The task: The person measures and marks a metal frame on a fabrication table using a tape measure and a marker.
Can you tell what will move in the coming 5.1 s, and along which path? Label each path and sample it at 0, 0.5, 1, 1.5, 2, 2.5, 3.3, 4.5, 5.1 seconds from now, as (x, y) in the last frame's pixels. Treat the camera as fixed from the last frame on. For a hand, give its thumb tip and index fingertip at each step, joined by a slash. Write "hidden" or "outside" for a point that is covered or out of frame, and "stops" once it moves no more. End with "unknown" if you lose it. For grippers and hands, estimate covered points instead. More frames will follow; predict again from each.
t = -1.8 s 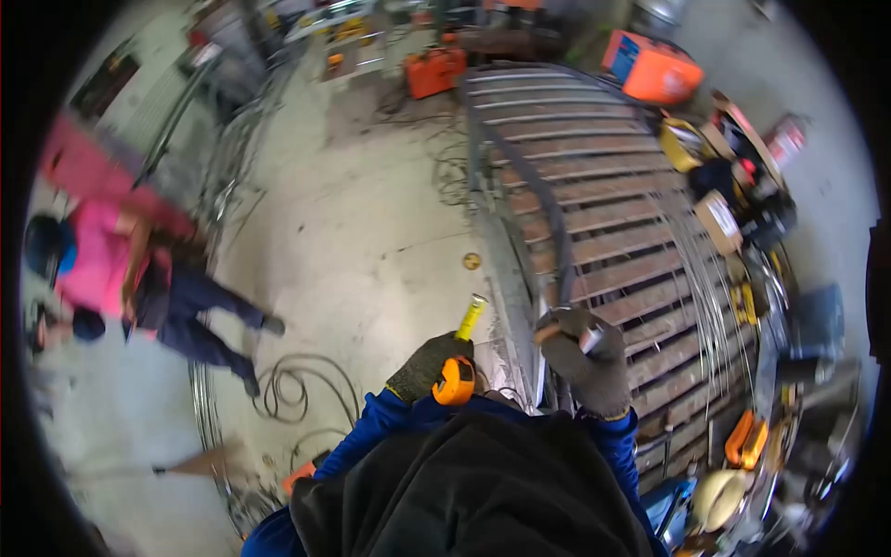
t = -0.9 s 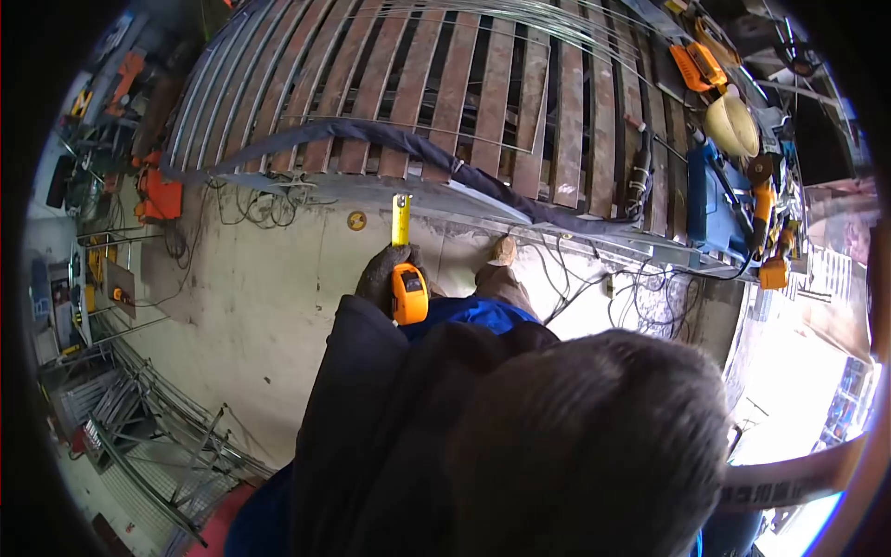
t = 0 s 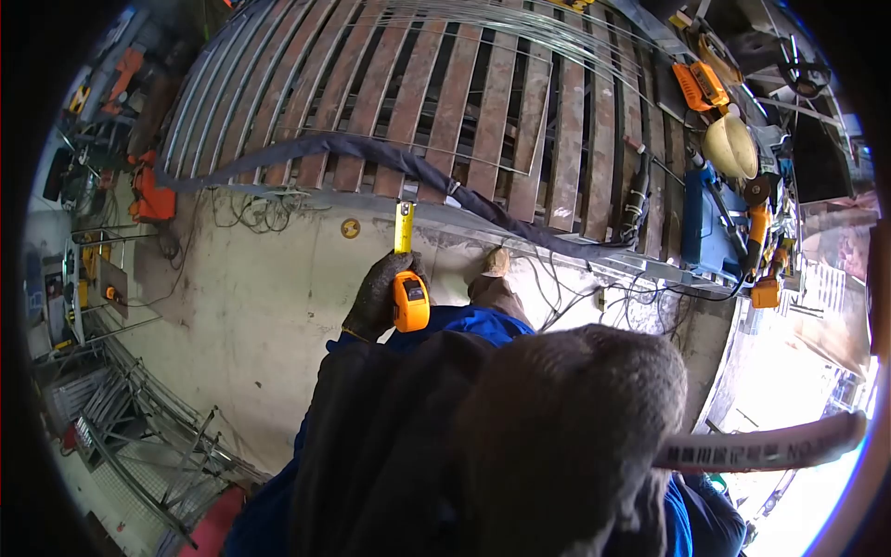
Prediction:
orange tape measure: (411, 301) (491, 259) (520, 255) (527, 230) (523, 230) (522, 236) stops
white marker pen: (752, 448) (606, 166) (555, 46) (532, 44) (540, 37) (537, 44) (533, 49) (532, 49) (526, 47)
left hand: (399, 257)/(416, 264) (493, 206)/(501, 226) (510, 228)/(500, 207) (508, 207)/(505, 182) (509, 203)/(503, 187) (505, 204)/(496, 204) (509, 216)/(500, 208) (512, 215)/(504, 209) (509, 228)/(502, 212)
right hand: (622, 521)/(617, 498) (583, 173)/(578, 155) (550, 70)/(540, 69) (537, 59)/(536, 53) (541, 53)/(539, 50) (540, 55)/(536, 54) (536, 58)/(535, 55) (537, 55)/(534, 55) (537, 50)/(530, 54)

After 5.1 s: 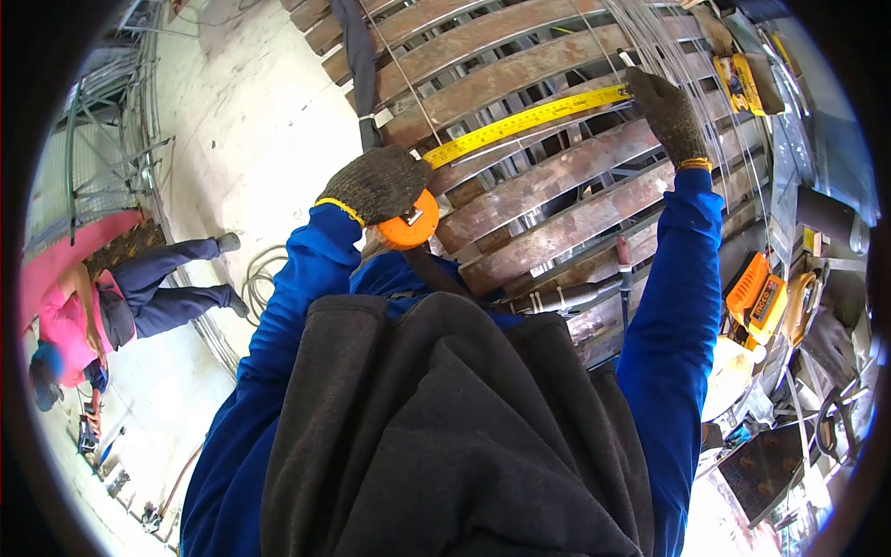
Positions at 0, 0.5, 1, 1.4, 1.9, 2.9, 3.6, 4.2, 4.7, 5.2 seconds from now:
orange tape measure: (409, 220) (401, 220) (399, 220) (397, 219) (400, 219) (356, 122) (377, 105) (383, 53) (401, 57) (396, 39)
white marker pen: (628, 63) (700, 99) (718, 128) (739, 142) (720, 128) (601, 44) (685, 87) (647, 133) (645, 171) (647, 165)
thin metal rod frame: (487, 67) (487, 67) (487, 67) (487, 67) (487, 67) (471, 50) (493, 28) (528, 46) (520, 81) (519, 72)
left hand: (402, 195)/(417, 176) (411, 189)/(419, 176) (406, 185)/(419, 171) (405, 188)/(414, 172) (405, 187)/(421, 171) (350, 67)/(371, 69) (377, 68)/(404, 68) (389, 1)/(412, 13) (418, 8)/(437, 22) outside
right hand: (633, 72)/(628, 75) (705, 110)/(701, 103) (711, 139)/(717, 136) (737, 155)/(727, 142) (716, 148)/(715, 127) (604, 52)/(610, 53) (673, 86)/(683, 96) (629, 133)/(624, 151) (604, 182)/(608, 181) (626, 172)/(618, 188)

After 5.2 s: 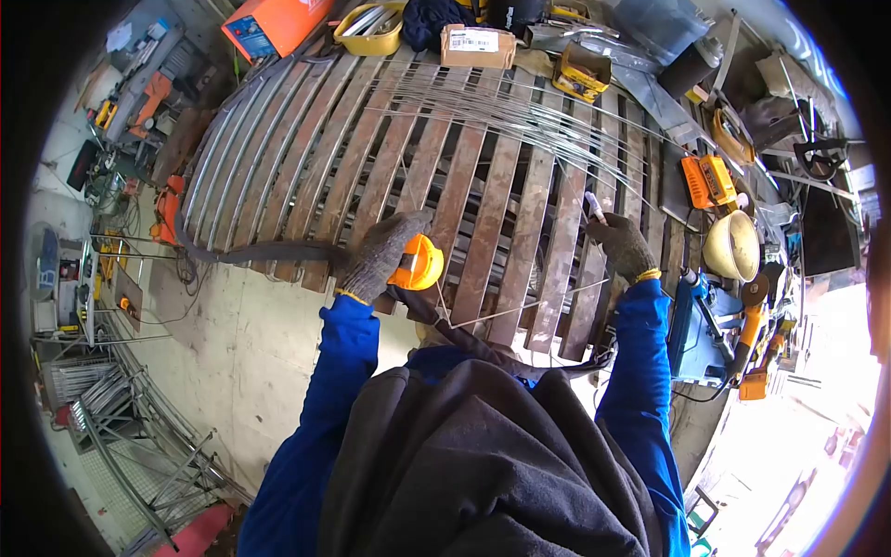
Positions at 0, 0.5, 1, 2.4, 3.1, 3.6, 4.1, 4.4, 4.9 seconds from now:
orange tape measure: (415, 262) (397, 243) (391, 195) (386, 244) (347, 204) stops
white marker pen: (594, 209) (600, 214) (569, 198) hidden (777, 446) hidden hidden hidden hidden
thin metal rod frame: (504, 230) (491, 220) (485, 181) (470, 182) stops
dark gray cloth: hidden hidden hidden hidden hidden hidden (653, 490) (519, 262) (283, 146)
left hand: (412, 227)/(424, 219) (396, 200)/(411, 195) (390, 164)/(394, 166) (387, 207)/(384, 211) (344, 168)/(325, 175) (209, 124)/(197, 130) (273, 145)/(263, 144) (312, 131)/(302, 130) (352, 109)/(342, 106)
right hand: (591, 226)/(593, 234) (591, 231)/(589, 236) (562, 207)/(567, 216) (774, 511)/(776, 498) (761, 393)/(760, 370) unknown

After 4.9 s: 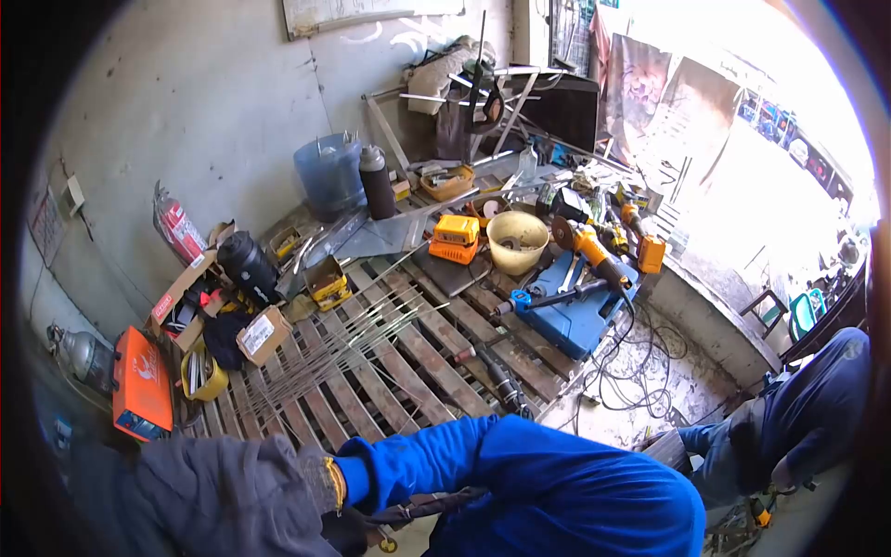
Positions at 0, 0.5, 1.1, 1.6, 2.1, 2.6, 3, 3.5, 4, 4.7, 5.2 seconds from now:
orange tape measure: (289, 504) (289, 504) (289, 504) (289, 504) (289, 504) (289, 504) (289, 504) (289, 504) (289, 504) (352, 497) (425, 511)
white marker pen: hidden hidden hidden (627, 59) hidden hidden hidden hidden hidden (435, 446) hidden
dark gray cloth: (223, 494) (323, 301) (388, 238) (593, 66) (508, 117) (512, 126) (519, 135) stops
left hand: (235, 448)/(230, 448) (204, 412)/(205, 395) (447, 94)/(432, 86) (403, 453)/(386, 450) (548, 536)/(551, 535) (564, 510)/(572, 507) (549, 510)/(555, 507) (501, 543)/(498, 542) (297, 508)/(287, 516) (356, 500)/(359, 477) (430, 477)/(436, 487)
right hand: (213, 495)/(198, 470) (297, 331)/(290, 301) (525, 294)/(528, 167) (604, 46)/(623, 32) (487, 70)/(485, 57) (506, 70)/(511, 64) (499, 72)/(502, 64) (513, 75)/(516, 64) (515, 156)/(502, 141) (439, 453)/(436, 451) (448, 483)/(430, 468)

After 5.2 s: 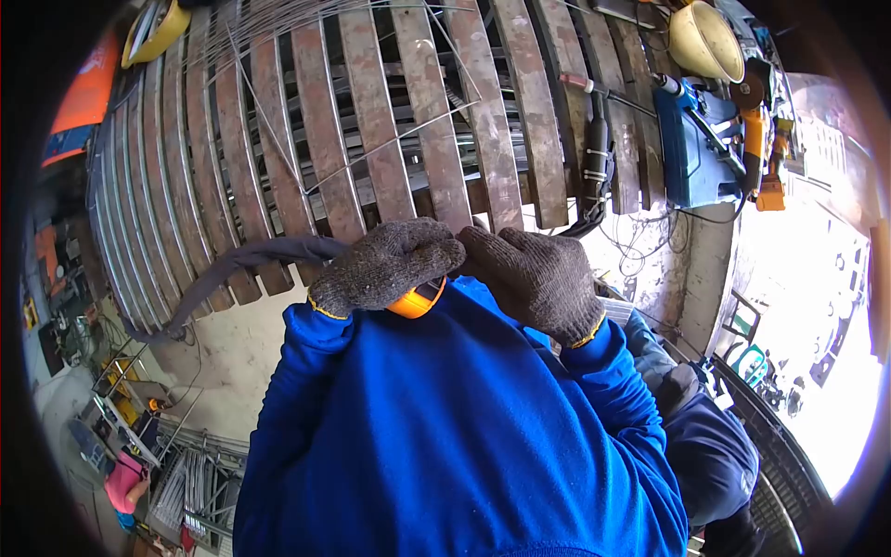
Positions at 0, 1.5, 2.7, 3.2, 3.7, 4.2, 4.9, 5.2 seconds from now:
orange tape measure: (415, 294) (426, 269) (414, 276) (386, 268) (367, 206) (357, 198) (375, 194) (391, 186)
white marker pen: hidden (512, 178) (485, 162) (502, 146) (519, 67) (510, 68) (487, 55) (495, 59)
left hand: (458, 252)/(451, 262) (427, 206)/(448, 223) (452, 227)/(436, 181) (427, 236)/(415, 200) (378, 156)/(363, 151) (364, 153)/(351, 144) (384, 143)/(362, 149) (394, 133)/(374, 139)
right hand: (479, 273)/(466, 235) (549, 147)/(519, 162) (457, 220)/(470, 187) (467, 197)/(493, 170) (483, 92)/(497, 77) (508, 86)/(511, 70) (473, 90)/(467, 71) (480, 94)/(475, 74)

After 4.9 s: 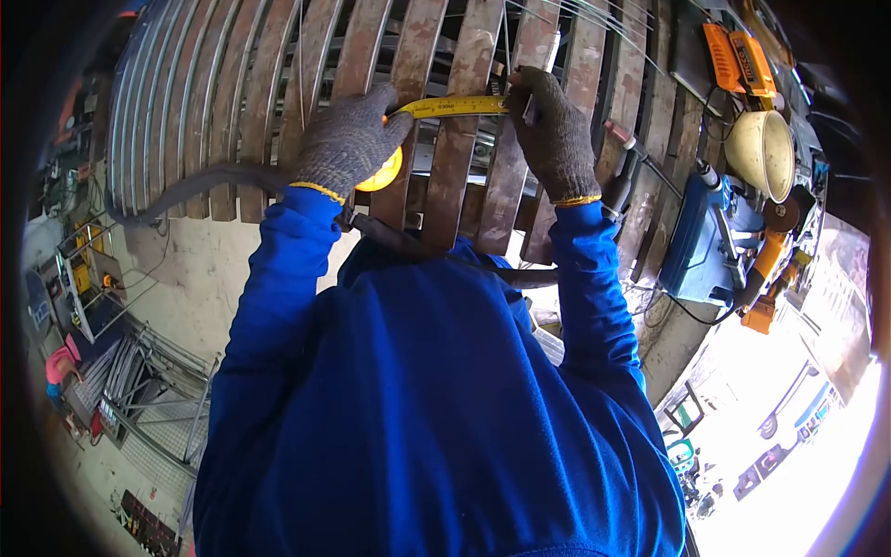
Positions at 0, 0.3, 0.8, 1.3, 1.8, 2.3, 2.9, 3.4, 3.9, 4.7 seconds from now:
orange tape measure: (376, 164) (395, 162) stops
white marker pen: (544, 72) (550, 79) (571, 158) (532, 200) (526, 185) stops
left hand: (406, 118)/(383, 115) (419, 111)/(398, 109) stops
right hand: (515, 101)/(517, 80) (520, 107)/(524, 85) (558, 157)/(565, 143) (507, 179)/(514, 151) (507, 182)/(517, 144) stops

